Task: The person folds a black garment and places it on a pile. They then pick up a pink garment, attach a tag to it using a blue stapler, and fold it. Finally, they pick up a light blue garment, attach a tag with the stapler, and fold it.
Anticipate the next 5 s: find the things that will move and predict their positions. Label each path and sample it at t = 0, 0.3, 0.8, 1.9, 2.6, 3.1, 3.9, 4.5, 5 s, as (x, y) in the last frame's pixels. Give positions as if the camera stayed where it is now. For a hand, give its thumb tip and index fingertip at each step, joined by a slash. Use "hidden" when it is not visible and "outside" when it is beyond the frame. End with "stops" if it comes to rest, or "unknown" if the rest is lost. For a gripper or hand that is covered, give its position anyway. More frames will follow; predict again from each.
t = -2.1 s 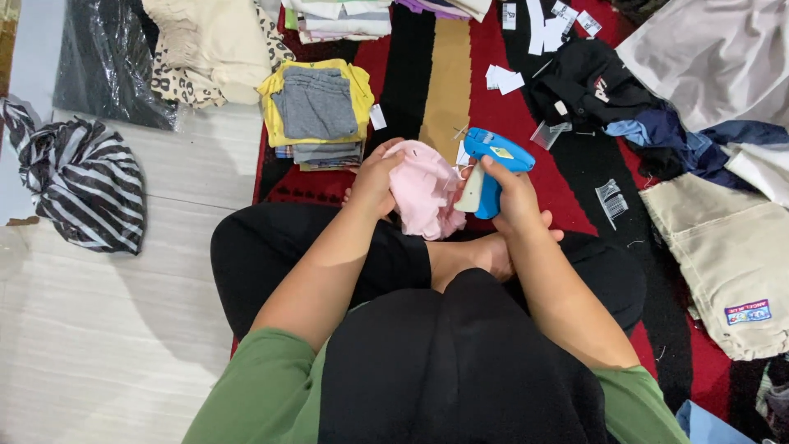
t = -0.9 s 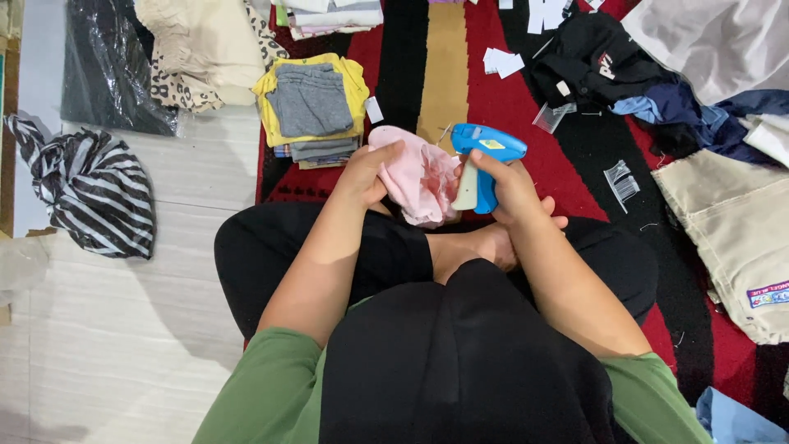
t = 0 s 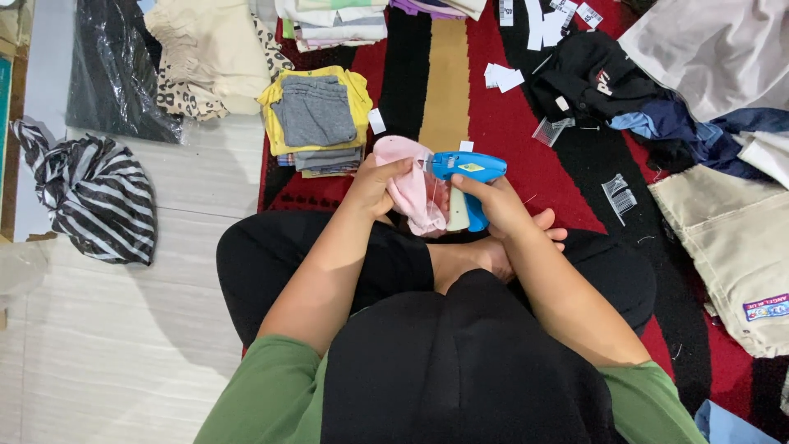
pink baby garment: (413, 185) (413, 186) (417, 185) (421, 190) (421, 191) (426, 192) (424, 185) (430, 187) (433, 193)
blue tagging gun: (467, 179) (468, 179) (469, 178) (467, 184) (467, 182) (471, 181) (557, 155) (568, 171) (576, 178)
white paper tag: hidden hidden hidden hidden hidden hidden (409, 144) (438, 165) hidden
left hand: (415, 163)/(402, 151) (416, 161)/(398, 149) (426, 169)/(420, 153) (432, 180)/(424, 169) (434, 175)/(426, 169) (435, 172)/(428, 163) (388, 139)/(386, 137) (394, 153)/(400, 143) (422, 195)/(419, 131)
right hand: (454, 177)/(466, 173) (455, 176)/(465, 174) (456, 176)/(463, 172) (453, 179)/(447, 192) (459, 163)/(450, 190) (456, 169)/(457, 185) (526, 141)/(528, 149) (561, 179)/(607, 154) (458, 198)/(454, 176)

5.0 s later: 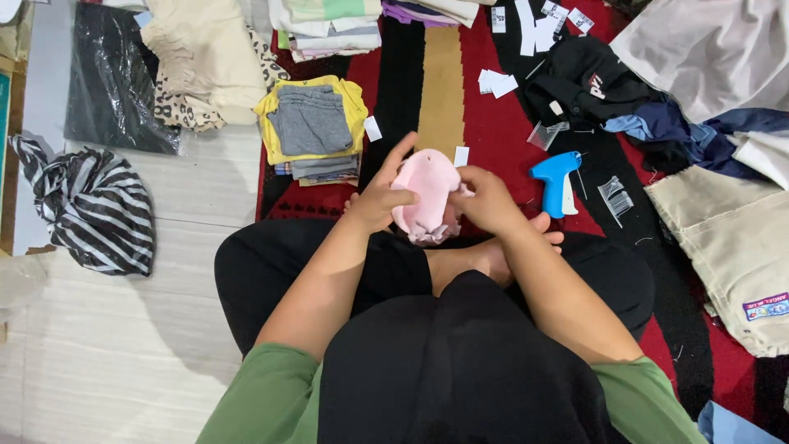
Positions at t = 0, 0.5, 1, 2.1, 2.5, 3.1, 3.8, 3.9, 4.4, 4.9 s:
pink baby garment: (428, 195) (446, 184) (431, 174) (456, 157) (440, 131) (440, 130) (443, 148) (442, 137) (442, 131) (448, 136)
left hand: (416, 197)/(411, 134) (422, 196)/(415, 178) (367, 167)/(375, 138) (391, 116)/(351, 86) (402, 173)/(371, 154) (397, 169)/(378, 155) (394, 166)/(391, 177) (371, 130)/(383, 139) (406, 161)/(372, 146) (396, 169)/(384, 169)
right hand: (452, 199)/(448, 177) (477, 168)/(476, 155) (495, 168)/(490, 159) (532, 129)/(551, 93) (484, 174)/(505, 153) (490, 167)/(497, 160) (509, 154)/(510, 172) (521, 131)/(514, 134) (494, 157)/(512, 149) (507, 159)/(513, 158)

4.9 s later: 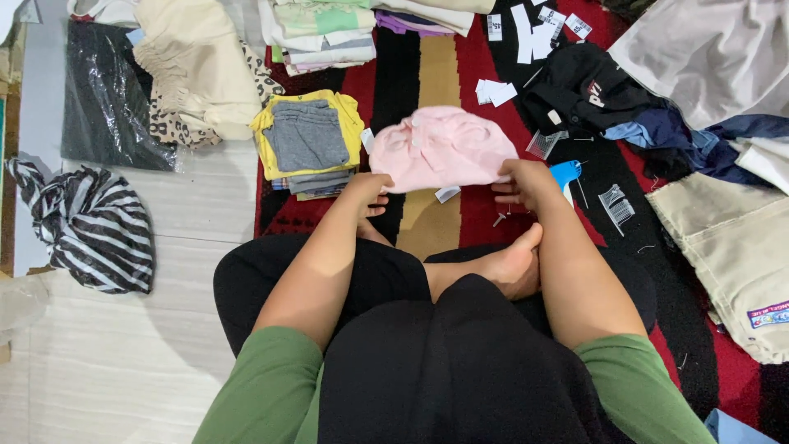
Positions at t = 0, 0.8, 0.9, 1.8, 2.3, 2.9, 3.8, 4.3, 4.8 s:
pink baby garment: (441, 149) (467, 209) (477, 185) (449, 180) (457, 202) (464, 212) (473, 191) outside outside
left hand: (391, 183)/(379, 183) (434, 208)/(442, 172) (433, 184)/(445, 157) (420, 179)/(402, 177) (439, 196)/(434, 183) (450, 191)/(461, 195) (468, 277)/(454, 258) (465, 275)/(457, 268) (467, 269)/(456, 249)
right hand: (501, 171)/(508, 169) (530, 200)/(500, 175) (536, 200)/(535, 183) (472, 185)/(493, 169) (466, 179)/(479, 171) (474, 165)/(487, 154) (483, 187)/(485, 172) outside (485, 112)/(486, 91)

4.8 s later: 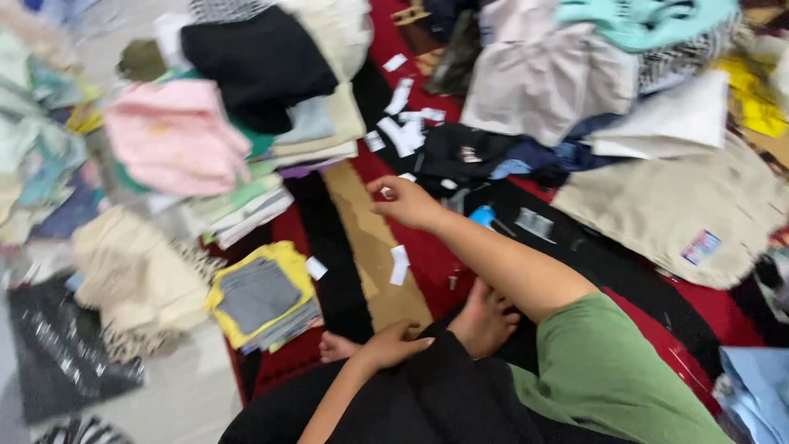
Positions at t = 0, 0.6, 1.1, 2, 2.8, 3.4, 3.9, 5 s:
light turquoise printed shirt: (647, 19) (674, 15) (745, 9) outside (357, 314) (330, 297) (346, 289) (344, 288)
left hand: (427, 343)/(415, 328) (429, 312)/(462, 317) (417, 306)/(450, 307) (398, 410)/(392, 365) (344, 323)/(332, 313) (284, 324)/(279, 308) (366, 334)/(369, 327) (356, 320)/(358, 327)
right hand: (377, 209)/(372, 193) (619, 88)/(634, 65) (639, 47)/(649, 33) (406, 381)/(395, 324) (440, 320)/(431, 271) (458, 253)/(438, 245) (425, 298)/(417, 296) (417, 299)/(425, 288)

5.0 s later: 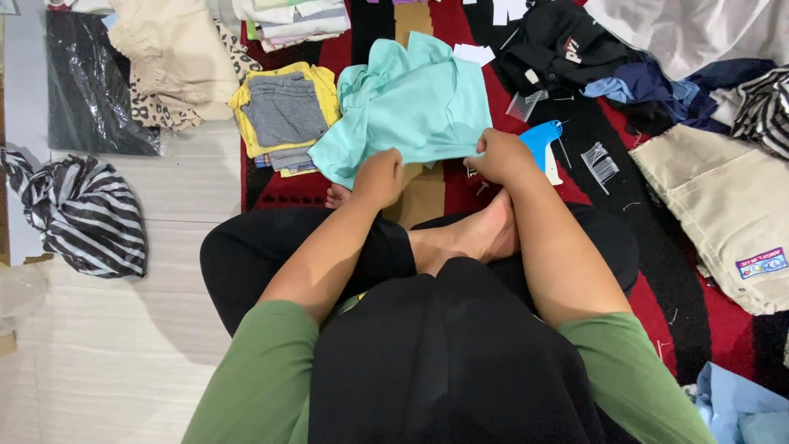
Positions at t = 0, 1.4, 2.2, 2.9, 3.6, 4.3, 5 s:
blue tagging gun: (541, 143) (541, 143) (541, 143) (545, 148) (578, 107) (550, 165) (544, 167)
light turquoise printed shirt: (409, 109) (409, 114) (418, 111) (417, 117) (418, 119) (418, 117) (417, 125)
left hand: (398, 162)/(397, 171) (394, 158)/(393, 158) (418, 170)/(414, 172) (405, 157)/(403, 164) (408, 159)/(407, 167) (418, 164)/(413, 161) (414, 159)/(408, 158)
right hand: (469, 163)/(481, 156) (483, 147)/(481, 136) (575, 129)/(581, 114) (536, 164)/(564, 154) (545, 125)/(546, 107) (560, 159)/(571, 157) (498, 67)/(497, 67)

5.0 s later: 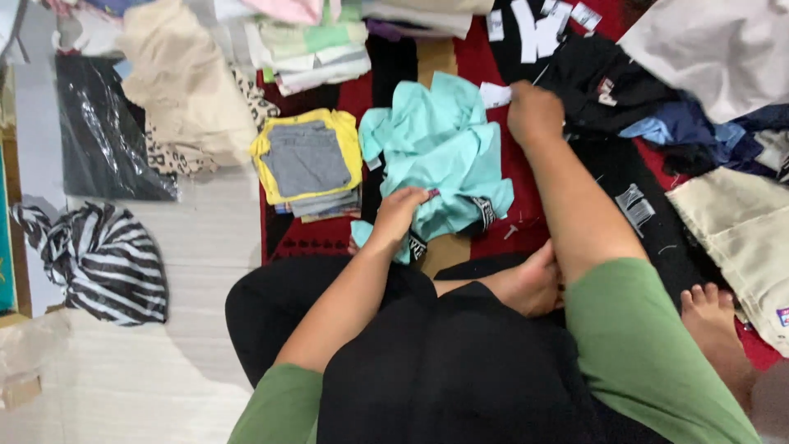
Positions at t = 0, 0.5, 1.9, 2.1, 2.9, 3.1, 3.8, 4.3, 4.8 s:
blue tagging gun: (576, 231) (575, 272) stops
white printed price tag: (501, 95) (494, 186) (449, 226) (449, 225) (454, 217) (452, 218) (458, 227) (463, 226) (450, 224)
left hand: (432, 193)/(425, 190) (435, 210)/(430, 189) (432, 214)/(429, 202) (432, 215)/(431, 202) (429, 200)/(430, 196) (436, 210)/(439, 201) (429, 209)/(433, 191) (442, 217)/(439, 209) (436, 212)/(434, 203)
right hand: (518, 97)/(516, 95) (496, 180)/(510, 160) (452, 219)/(450, 211) (452, 217)/(449, 208) (456, 205)/(453, 197) (453, 208)/(449, 199) (460, 218)/(453, 200) (464, 210)/(452, 199) (451, 214)/(445, 193)

